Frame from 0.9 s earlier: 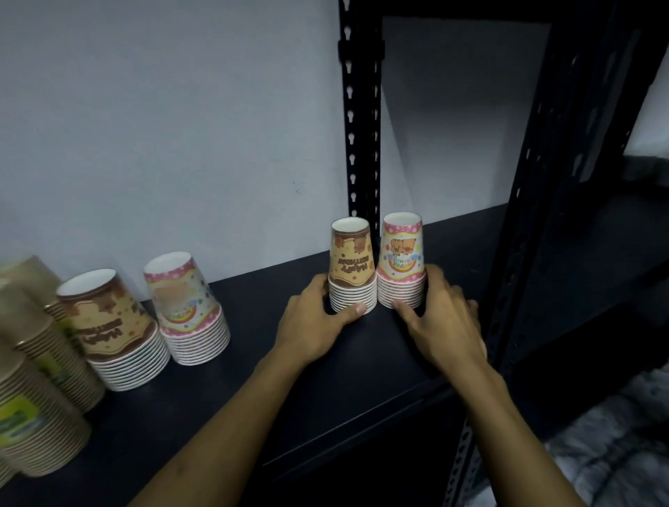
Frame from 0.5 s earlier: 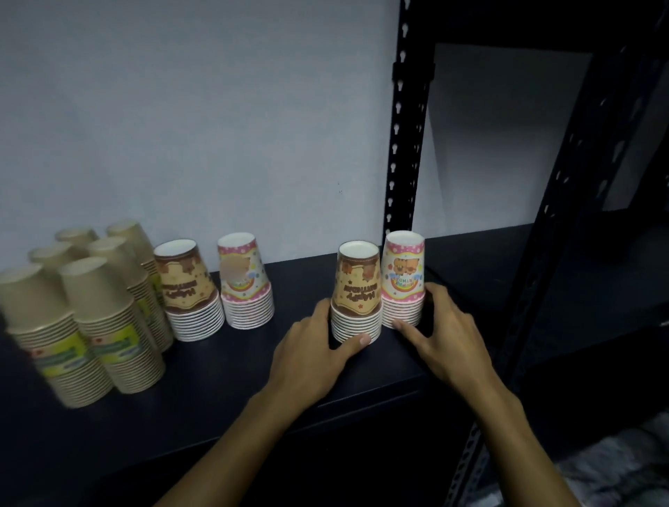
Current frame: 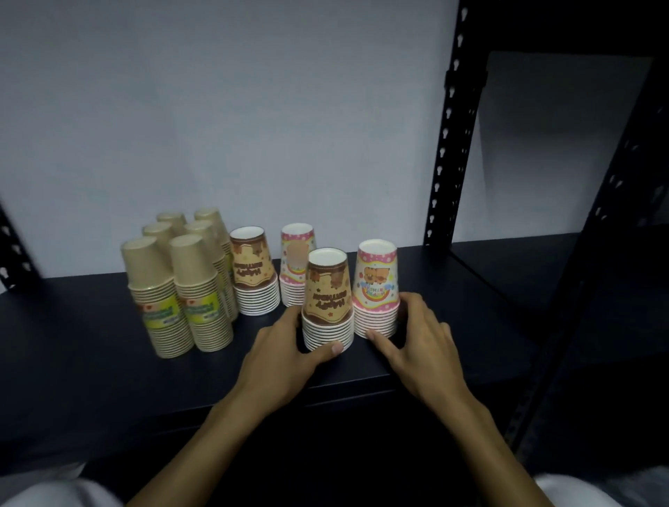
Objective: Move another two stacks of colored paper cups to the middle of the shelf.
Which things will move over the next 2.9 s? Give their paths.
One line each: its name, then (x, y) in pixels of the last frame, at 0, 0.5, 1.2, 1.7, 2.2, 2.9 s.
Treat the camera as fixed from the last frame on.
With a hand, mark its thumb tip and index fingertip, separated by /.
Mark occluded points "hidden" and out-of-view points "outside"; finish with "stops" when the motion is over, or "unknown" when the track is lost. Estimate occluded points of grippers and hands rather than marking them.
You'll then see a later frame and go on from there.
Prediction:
stack of brown birthday paper cups: (328, 300) (325, 301) (266, 294) (251, 296) stops
stack of pink rainbow paper cups: (376, 289) (375, 290) (321, 286) (301, 288) stops
left hand: (345, 344)/(318, 308) (353, 268)/(318, 214) (283, 275)/(279, 248) (268, 275)/(266, 247) (265, 273)/(267, 240) (266, 271)/(268, 237)
right hand: (368, 332)/(393, 297) (370, 274)/(381, 238) (311, 270)/(314, 240) (296, 272)/(296, 240) stops

